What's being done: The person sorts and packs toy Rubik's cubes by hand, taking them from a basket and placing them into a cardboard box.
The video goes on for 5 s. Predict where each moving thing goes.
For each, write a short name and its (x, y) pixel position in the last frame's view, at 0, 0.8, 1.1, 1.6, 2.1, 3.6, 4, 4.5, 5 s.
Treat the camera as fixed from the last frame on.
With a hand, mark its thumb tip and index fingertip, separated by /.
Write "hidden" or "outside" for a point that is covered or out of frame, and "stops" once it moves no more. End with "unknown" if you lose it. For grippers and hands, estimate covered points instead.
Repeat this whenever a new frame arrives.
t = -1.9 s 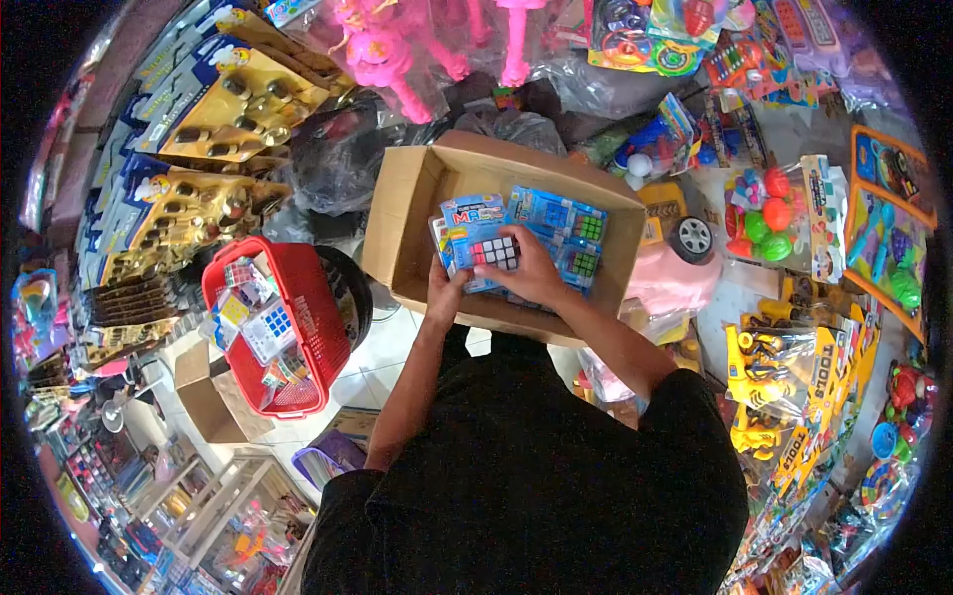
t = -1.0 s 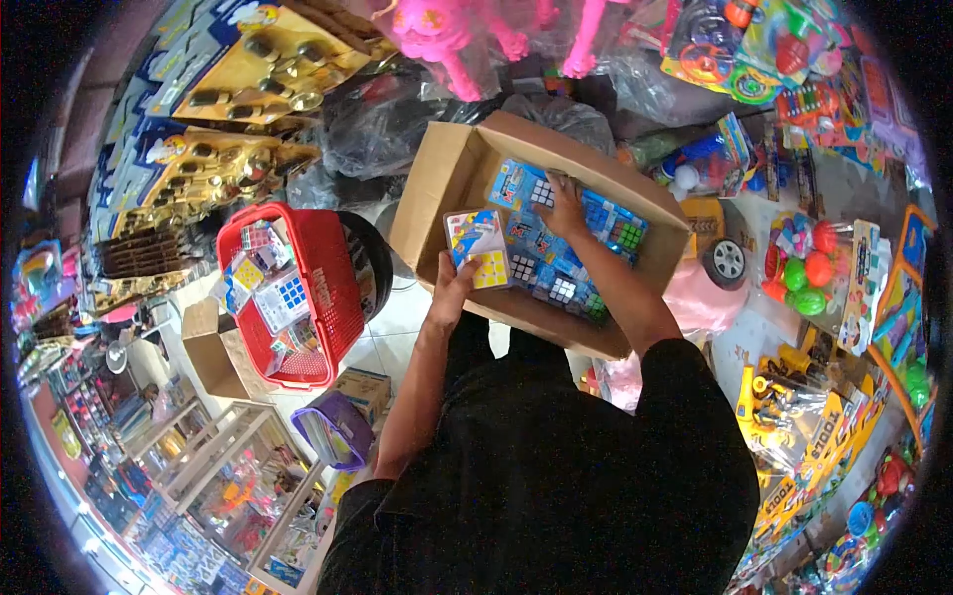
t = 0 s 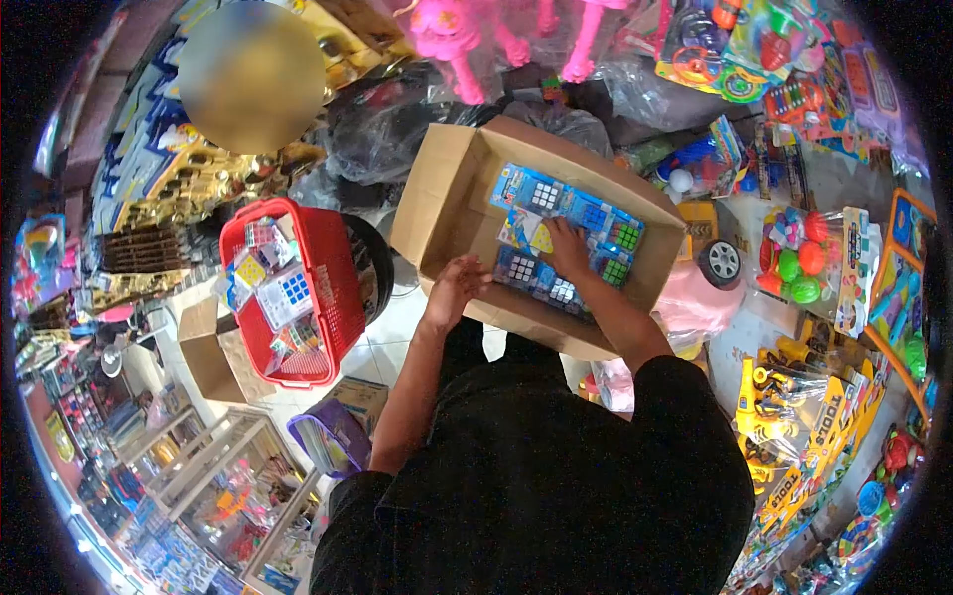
blue-faced cube in white pack: (286, 296) (286, 296) (286, 296) (286, 296) (286, 296) (246, 316) (225, 308) (230, 315) (221, 305)
orange-faced cube in white pack: hidden hidden (301, 332) (301, 332) (301, 332) hidden (303, 333) (244, 341) (241, 320)
left hand: (460, 259)/(477, 258) (424, 349)/(440, 348) (404, 413)/(410, 408) (393, 421)/(396, 408) (251, 379)/(258, 371) (223, 350)/(226, 328) (202, 338)/(203, 321) (203, 361)/(219, 326) (207, 347)/(218, 324)
right hand: (544, 257)/(547, 223) (451, 370)/(455, 354) (441, 392)/(454, 377) (388, 406)/(396, 389) (279, 412)/(294, 412) (227, 363)/(231, 344) (284, 349)/(293, 348) (216, 352)/(221, 347) (210, 329)/(217, 319)

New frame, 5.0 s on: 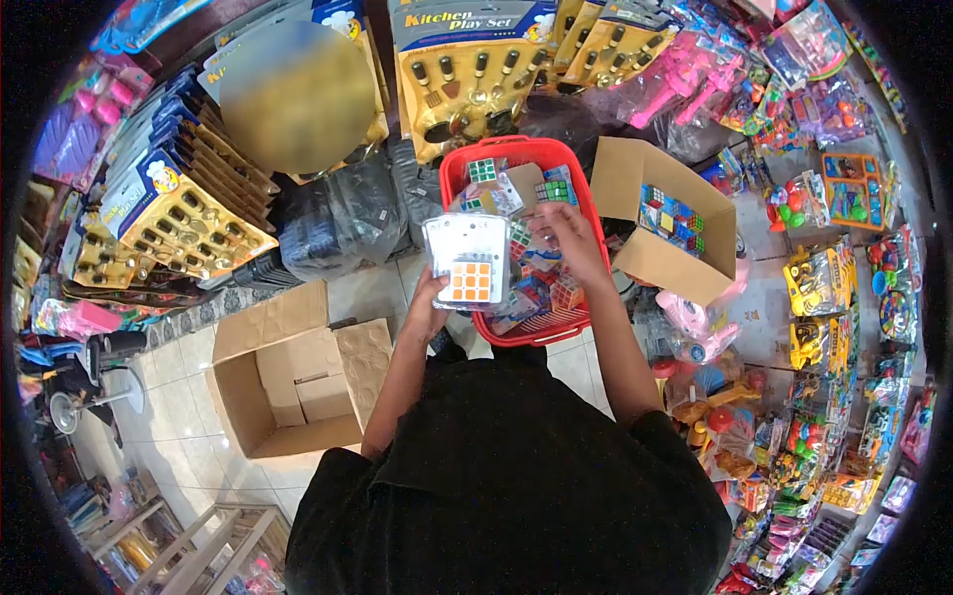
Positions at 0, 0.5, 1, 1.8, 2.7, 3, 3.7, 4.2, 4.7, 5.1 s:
blue-faced cube in white pack: (435, 241) (411, 254) (518, 263) (660, 304) (645, 183) (611, 160) (620, 183) (655, 193) (643, 202) (637, 221)
orange-faced cube in white pack: (471, 260) (448, 269) (554, 284) (672, 313) (669, 208) (629, 178) (636, 205) (681, 196) (655, 186) (630, 186)
red-faced cube in colorful pack: (523, 234) (524, 244) (607, 318) (728, 345) (743, 230) (694, 209) (635, 225) stops
left hand: (444, 278)/(452, 254) (419, 286)/(435, 267) (538, 298)/(534, 265) (681, 333)/(680, 316) (677, 208)/(668, 195) (647, 179)/(640, 174) (664, 200)/(642, 194) (689, 200)/(674, 186) (668, 200)/(657, 193) (661, 216)/(648, 210)
right hand: (547, 211)/(539, 209) (551, 247)/(551, 242) (627, 286)/(625, 271) (727, 371)/(740, 325) (743, 246)/(751, 235) (696, 219)/(702, 207) (640, 229)/(638, 220) (709, 204)/(709, 177) (673, 196)/(677, 182) (652, 196)/(648, 179)

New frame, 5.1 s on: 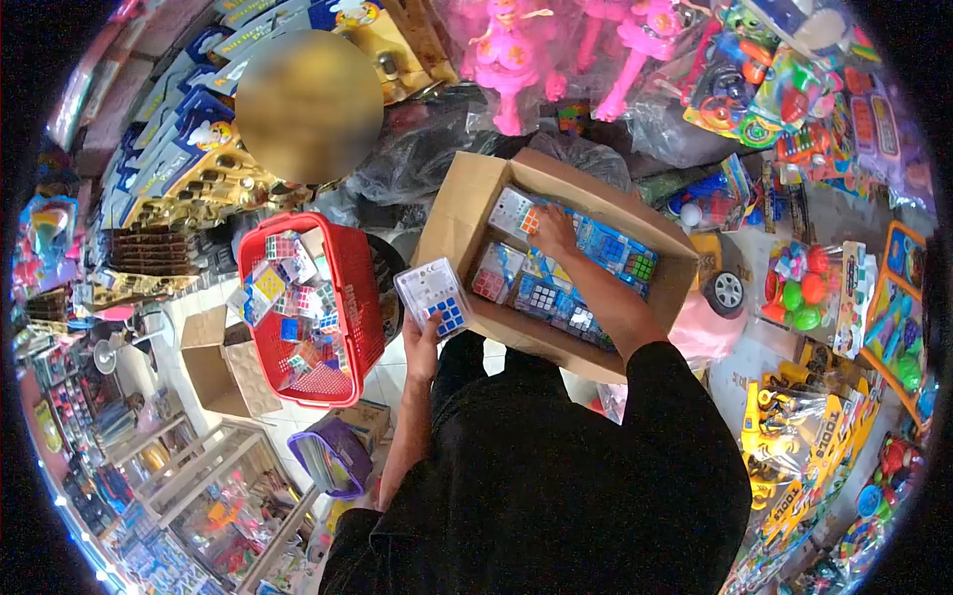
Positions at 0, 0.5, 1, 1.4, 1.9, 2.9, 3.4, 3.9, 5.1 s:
blue-faced cube in white pack: (433, 299) (446, 307) (516, 270) (516, 241) (507, 242) (508, 258) stops
left hand: (436, 312)/(428, 296) (445, 321)/(440, 304) (505, 272)/(502, 266) (493, 290)/(486, 274) (489, 309)/(484, 298) (441, 401)/(436, 394) (396, 409)/(390, 401) (370, 429)/(367, 423) (227, 379)/(224, 357)
right hand: (533, 237)/(535, 210) (538, 227)/(543, 201) (515, 310)/(520, 269) (536, 264)/(520, 238) (530, 253)/(509, 238) (467, 400)/(477, 391) (472, 432)/(471, 421) (457, 420)/(461, 413) (277, 378)/(281, 374)

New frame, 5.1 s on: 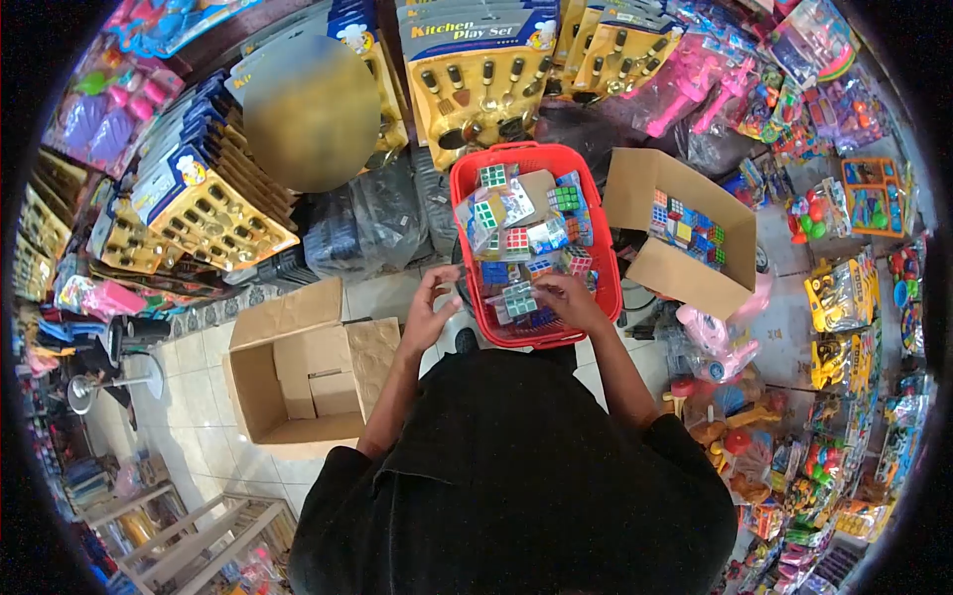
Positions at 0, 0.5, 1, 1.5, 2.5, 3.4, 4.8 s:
white-faced cube in colorful pack: (515, 302) (448, 263) (412, 266) (456, 233) (391, 262) (449, 284) (696, 311)
yellow-faced cube in colorful pack: (484, 219) (484, 219) (499, 203) (495, 244) (421, 260) (478, 272) (721, 325)
blue-faced cube in red-lettered pack: (515, 202) (515, 202) (515, 202) (515, 202) (497, 203) (579, 239) (746, 352)
left hand: (462, 299)/(455, 271) (449, 273)/(441, 253) (410, 281)/(402, 263) (466, 259)/(455, 237) (407, 290)/(403, 264) (458, 299)/(455, 269) (714, 342)/(712, 320)
right hand: (537, 296)/(538, 293) (502, 230)/(505, 214) (505, 212)/(509, 204) (501, 251)/(514, 234) (477, 221)/(505, 197) (593, 234)/(584, 211) (751, 383)/(770, 358)

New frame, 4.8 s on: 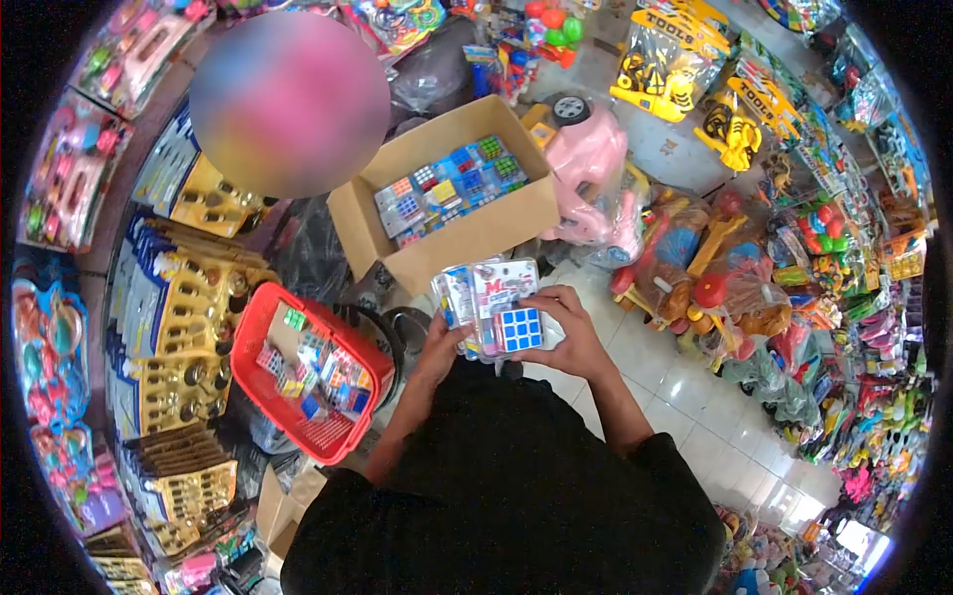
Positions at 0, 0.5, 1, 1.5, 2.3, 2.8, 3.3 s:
white-faced cube in colorful pack: (445, 302) (394, 233) (368, 216) (406, 194) (455, 169) (430, 185) (452, 153)
yellow-faced cube in colorful pack: (462, 305) (426, 230) (394, 196) (431, 153) (469, 115) (468, 136) (466, 109)
blue-faced cube in red-lettered pack: (509, 309) (508, 159) (510, 173) (510, 175) (512, 171) (512, 171) hidden
left hand: (469, 329)/(463, 299) (413, 256)/(410, 234) (388, 225)/(387, 217) (424, 179)/(418, 177) (448, 168)/(450, 173) (419, 188)/(422, 187) (451, 155)/(451, 156)
right hand: (520, 359)/(524, 305) (510, 194)/(510, 152) (515, 184)/(499, 168) (505, 167)/(496, 152) (494, 125)/(474, 106) (493, 135)/(473, 123) (477, 157)/(466, 138)

